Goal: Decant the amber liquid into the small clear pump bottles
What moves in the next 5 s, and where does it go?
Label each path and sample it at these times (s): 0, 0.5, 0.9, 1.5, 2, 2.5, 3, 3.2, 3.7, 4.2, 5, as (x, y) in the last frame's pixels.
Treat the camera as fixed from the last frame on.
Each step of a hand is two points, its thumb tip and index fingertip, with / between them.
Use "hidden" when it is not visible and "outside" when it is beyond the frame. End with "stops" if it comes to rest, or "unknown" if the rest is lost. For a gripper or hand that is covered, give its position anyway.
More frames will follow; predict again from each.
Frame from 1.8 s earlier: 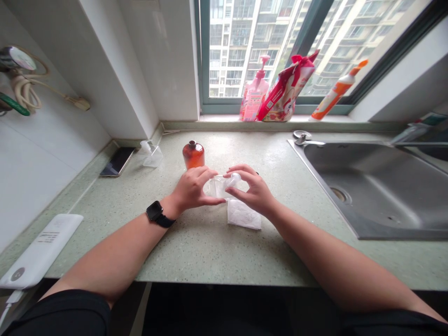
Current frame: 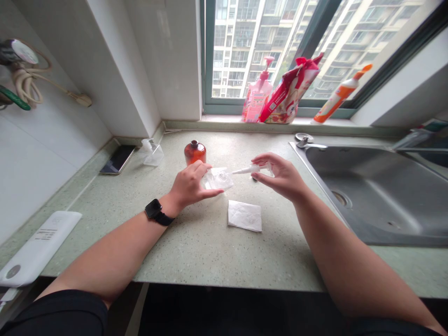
clear square bottle: (218, 179) (218, 180) (217, 180) (217, 181) (221, 179) (224, 181) (230, 174) (235, 167) (238, 163) (245, 159) (246, 162)
white pump head with tube: (255, 169) (251, 173) (273, 166) (281, 176) stops
amber bottle: (195, 154) (195, 154) (195, 154) (195, 154) (195, 154) (195, 154) (195, 154) (195, 154) (197, 158) (215, 168) (216, 171)
left hand: (223, 193)/(212, 170) (224, 193)/(212, 172) (224, 193)/(212, 173) (223, 193)/(212, 172) (223, 191)/(212, 171) (225, 194)/(215, 171) (193, 159)/(184, 143) (199, 162)/(182, 143) (204, 166)/(194, 152) (217, 182)/(211, 157) (215, 184)/(211, 160)
right hand: (250, 175)/(251, 164) (248, 178)/(245, 173) (267, 169)/(264, 165) (278, 179)/(273, 176) (273, 171)/(271, 165) (230, 199)/(226, 168) (232, 189)/(232, 166) (236, 182)/(237, 161) (239, 177)/(243, 157) (245, 173)/(252, 151) (246, 174)/(251, 150)

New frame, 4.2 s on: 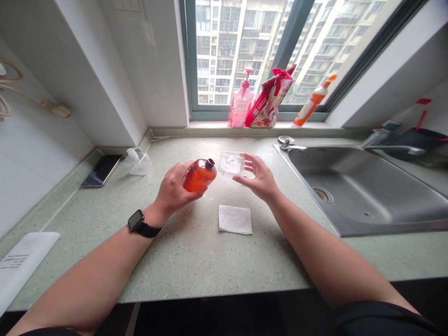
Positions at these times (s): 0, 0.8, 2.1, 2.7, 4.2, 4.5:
left hand: (205, 188)/(198, 164) (204, 191)/(199, 166) (208, 192)/(201, 168) (209, 193)/(202, 168) (211, 193)/(203, 168) (213, 194)/(203, 168)
right hand: (233, 178)/(238, 156) (234, 179)/(236, 156) (238, 178)/(238, 156) (239, 177)/(239, 155) stops

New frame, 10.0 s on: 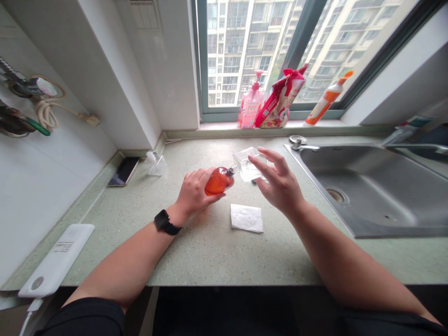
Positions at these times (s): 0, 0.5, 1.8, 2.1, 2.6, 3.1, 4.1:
clear square bottle: (249, 164) (250, 164) (249, 163) (250, 162) (248, 162) (240, 158) (226, 149)
amber bottle: (218, 181) (219, 181) (218, 182) (218, 181) (218, 182) (216, 179) (210, 175)
left hand: (225, 194)/(217, 169) (225, 195)/(217, 170) (225, 195)/(217, 170) (225, 195)/(217, 170) (224, 194)/(216, 171) (223, 192)/(213, 171) (219, 185)/(206, 167)
right hand: (261, 175)/(250, 158) (262, 176)/(249, 158) (247, 181)/(259, 150) (246, 181)/(262, 149) (244, 181)/(260, 149) (240, 176)/(248, 142) (233, 165)/(224, 131)

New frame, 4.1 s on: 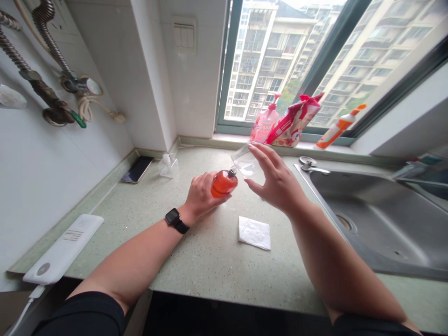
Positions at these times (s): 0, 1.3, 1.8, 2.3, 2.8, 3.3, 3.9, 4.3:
clear square bottle: (246, 161) (246, 165) (245, 165) (244, 165) (241, 165) (238, 166) (233, 166) (232, 166)
left hand: (230, 195)/(220, 176) (233, 198)/(225, 180) (233, 201)/(225, 181) (233, 202)/(224, 181) (233, 203)/(223, 182) (232, 204)/(221, 183) (233, 207)/(219, 184) (227, 198)/(218, 168)
right hand: (249, 178)/(248, 145) (253, 182)/(251, 150) (253, 182)/(250, 150) (252, 183)/(248, 153) (251, 183)/(248, 153) (249, 183)/(243, 154) (245, 183)/(237, 155) (245, 182)/(234, 156)

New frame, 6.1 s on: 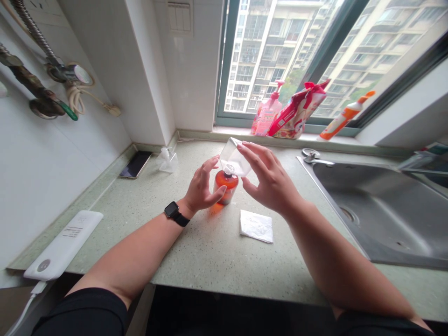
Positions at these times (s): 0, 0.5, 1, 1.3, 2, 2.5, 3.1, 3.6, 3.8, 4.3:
clear square bottle: (234, 158) (240, 159) (246, 160) (263, 148) (251, 179) (251, 183) (255, 185) (250, 186) stops
amber bottle: (225, 185) (225, 184) (225, 185) (225, 185) (220, 178) (218, 177) (216, 175) (216, 175) (216, 175) (222, 173)
left hand: (225, 188)/(219, 160) (232, 196)/(222, 169) (232, 197)/(224, 173) (230, 195)/(223, 173) (227, 187)/(215, 167) (227, 186)/(213, 167) (224, 182)/(211, 164) (224, 183)/(210, 164) (224, 184)/(210, 162) (232, 198)/(236, 183)
right hand: (245, 175)/(237, 145) (245, 177)/(243, 144) (245, 179)/(250, 146) (258, 164)/(272, 135) (247, 188)/(253, 174) (242, 192)/(251, 178) (244, 187)/(259, 185) (245, 189)/(256, 184) (278, 174)/(281, 170) (286, 194)/(284, 188)

